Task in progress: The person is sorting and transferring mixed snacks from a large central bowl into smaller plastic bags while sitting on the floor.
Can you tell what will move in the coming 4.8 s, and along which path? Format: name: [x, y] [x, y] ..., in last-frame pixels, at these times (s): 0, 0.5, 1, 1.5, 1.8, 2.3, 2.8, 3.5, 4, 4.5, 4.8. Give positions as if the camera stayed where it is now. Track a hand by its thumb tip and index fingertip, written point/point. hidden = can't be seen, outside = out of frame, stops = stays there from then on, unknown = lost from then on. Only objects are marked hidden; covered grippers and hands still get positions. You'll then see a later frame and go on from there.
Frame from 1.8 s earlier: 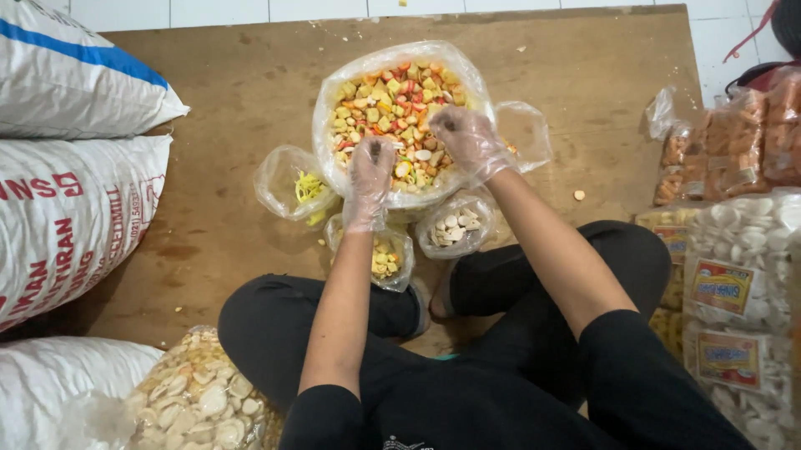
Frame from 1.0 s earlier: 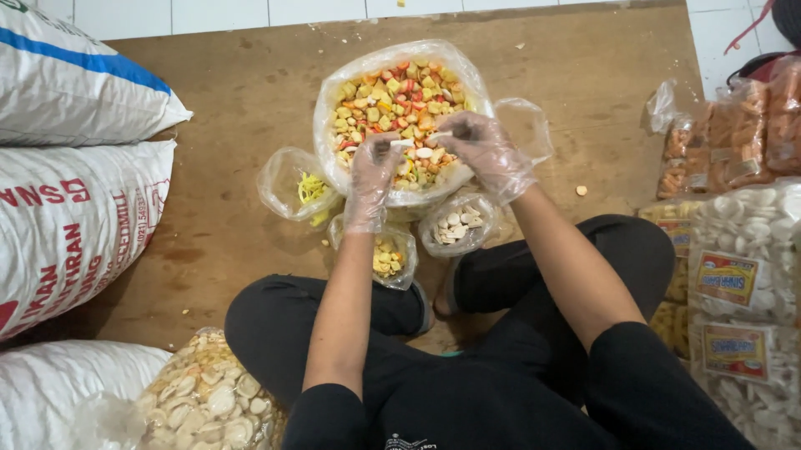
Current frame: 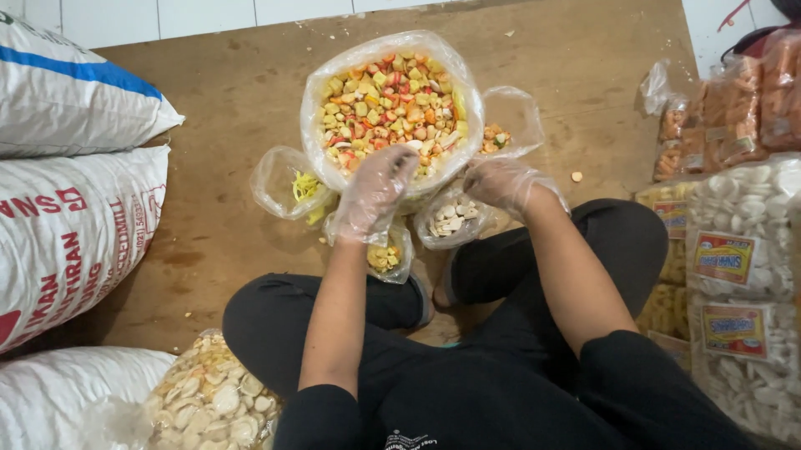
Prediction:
left hand: [423, 167]/[421, 161] [397, 158]/[397, 159] [399, 157]/[397, 160] [407, 150]/[405, 155] [409, 139]/[408, 145] [458, 191]/[452, 186] [454, 195]/[448, 184] [401, 157]/[400, 149] [390, 158]/[389, 164] [460, 209]/[449, 196] [423, 188]/[412, 185]
right hand: [469, 195]/[468, 192] [455, 151]/[451, 138] [437, 109]/[445, 116] [438, 131]/[437, 122] [464, 174]/[465, 164] [467, 208]/[473, 204] [463, 145]/[460, 133] [453, 152]/[450, 152] [446, 149]/[448, 138] [457, 184]/[450, 168] [457, 198]/[453, 190]

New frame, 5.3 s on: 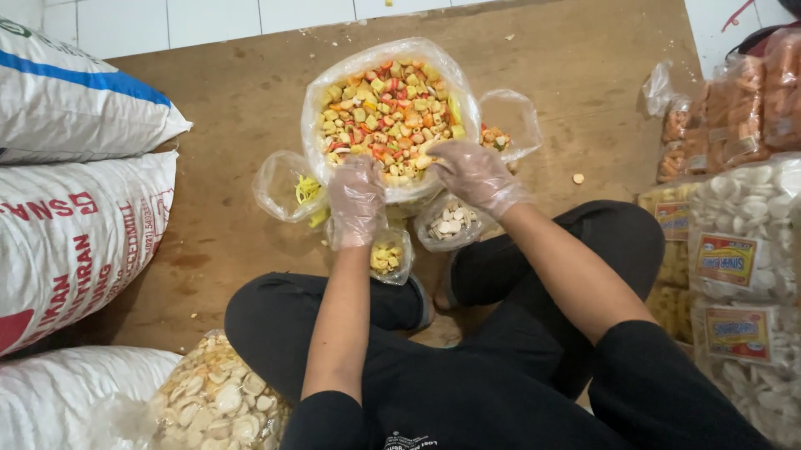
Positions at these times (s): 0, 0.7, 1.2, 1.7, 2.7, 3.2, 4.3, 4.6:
left hand: [383, 171]/[372, 174] [377, 157]/[376, 149] [375, 157]/[372, 156] [409, 142]/[408, 134] [447, 136]/[452, 122] [391, 156]/[384, 133] [428, 126]/[425, 125] [515, 108]/[509, 95]
right hand: [434, 167]/[429, 152] [408, 132]/[408, 121] [420, 122]/[418, 127] [502, 108]/[500, 100] [514, 91]/[512, 80] [418, 156]/[406, 147] [484, 93]/[489, 98] [541, 100]/[545, 110]

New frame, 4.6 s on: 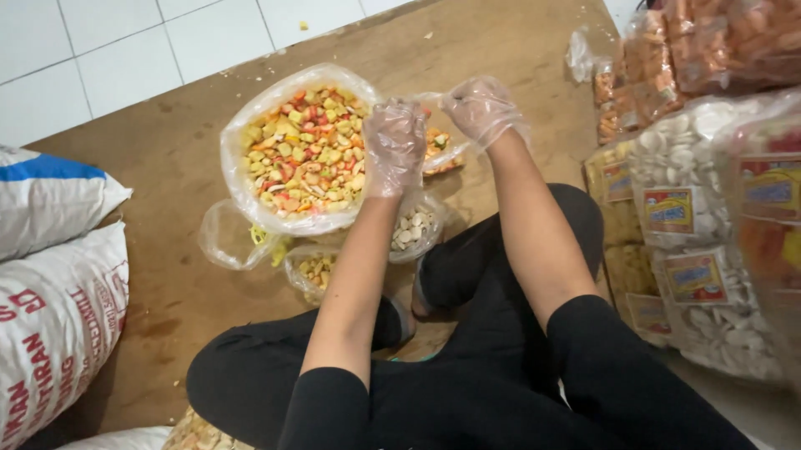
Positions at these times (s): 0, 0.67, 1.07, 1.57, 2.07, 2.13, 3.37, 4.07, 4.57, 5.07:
left hand: [423, 116]/[414, 105] [315, 156]/[318, 151] [312, 186]/[306, 173] [311, 184]/[310, 184] [318, 172]/[316, 178] [319, 166]/[315, 176] [399, 117]/[397, 104] [314, 192]/[309, 185] [307, 188]/[306, 182] [309, 175]/[307, 169]
right hand: [448, 101]/[456, 109] [363, 142]/[364, 136] [341, 178]/[328, 171] [342, 176]/[330, 173] [337, 184]/[323, 173] [339, 185]/[323, 169] [439, 93]/[440, 95] [350, 193]/[352, 183] [361, 194]/[361, 182] [355, 154]/[347, 138]

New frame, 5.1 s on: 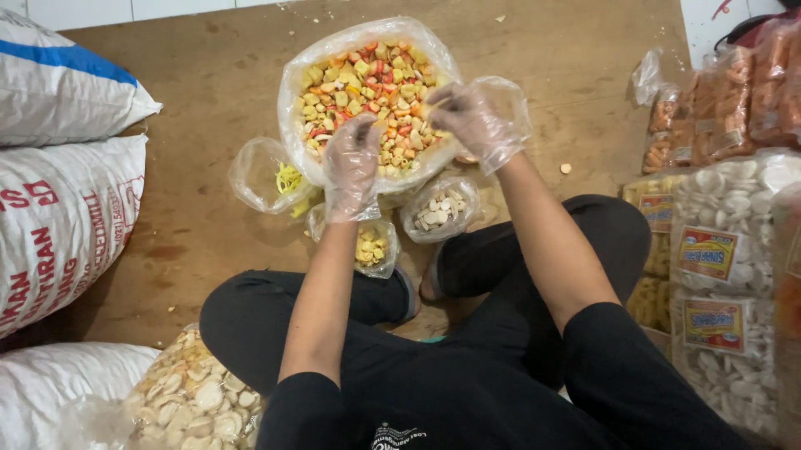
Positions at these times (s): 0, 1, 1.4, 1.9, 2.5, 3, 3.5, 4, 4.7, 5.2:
left hand: [381, 126]/[379, 119] [406, 104]/[417, 97] [378, 143]/[377, 143] [386, 160]/[387, 160] [353, 206]/[356, 198] [354, 166]/[356, 166] [373, 143]/[372, 138] [388, 164]/[378, 164] [372, 177]/[374, 171] [341, 183]/[341, 192]
right hand: [430, 116]/[426, 98] [491, 84]/[489, 74] [397, 161]/[397, 143] [398, 168]/[400, 159] [377, 190]/[376, 179] [375, 204]/[371, 195] [396, 161]/[397, 147] [398, 158]/[405, 150] [393, 166]/[389, 154] [373, 234]/[365, 224]

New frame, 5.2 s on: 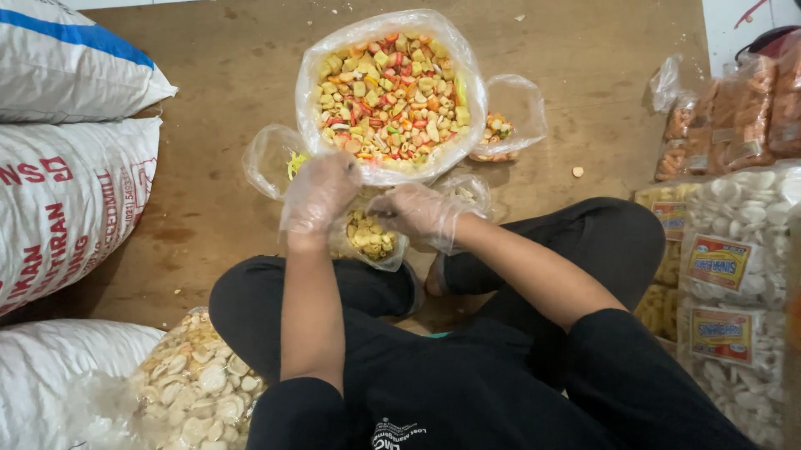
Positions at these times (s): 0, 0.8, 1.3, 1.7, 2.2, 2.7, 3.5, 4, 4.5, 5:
left hand: [354, 172]/[352, 181] [406, 147]/[407, 148] [403, 151]/[406, 153] [398, 153]/[401, 153] [346, 166]/[349, 172] [300, 138]/[314, 129] [357, 142]/[360, 147] [351, 192]/[351, 184] [345, 139]/[345, 140] [333, 137]/[335, 141]
right hand: [382, 226]/[374, 215] [430, 138]/[433, 130] [436, 134]/[429, 119] [420, 141]/[410, 119] [378, 228]/[365, 215] [419, 143]/[416, 129] [422, 146]/[424, 140] [385, 189]/[379, 183] [380, 197]/[372, 191] [413, 137]/[411, 126]

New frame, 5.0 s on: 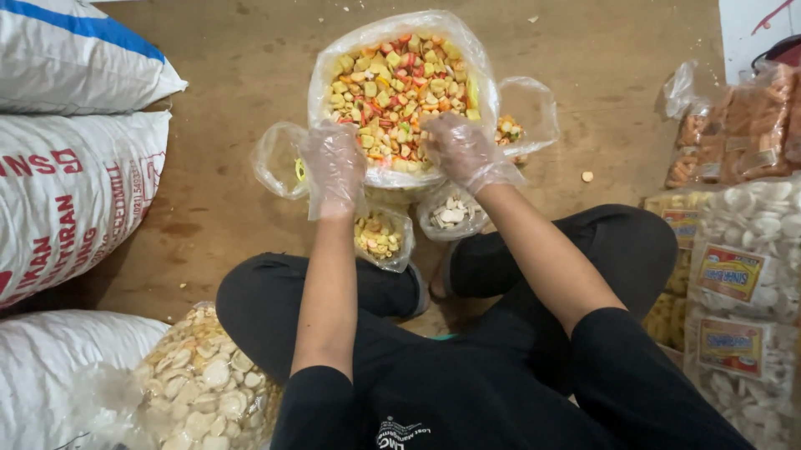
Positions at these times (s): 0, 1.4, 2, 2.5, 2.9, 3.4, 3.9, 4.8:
left hand: [345, 141]/[347, 146] [376, 136]/[370, 136] [527, 113]/[512, 76] [402, 138]/[389, 122] [380, 142]/[377, 142] [385, 153]/[382, 133] [372, 208]/[366, 199] [377, 156]/[374, 159]
right hand: [425, 144]/[424, 133] [409, 139]/[416, 138] [560, 101]/[563, 103] [492, 108]/[492, 96] [430, 156]/[431, 145] [420, 171]/[427, 161] [413, 178]/[408, 166] [402, 177]/[398, 161]

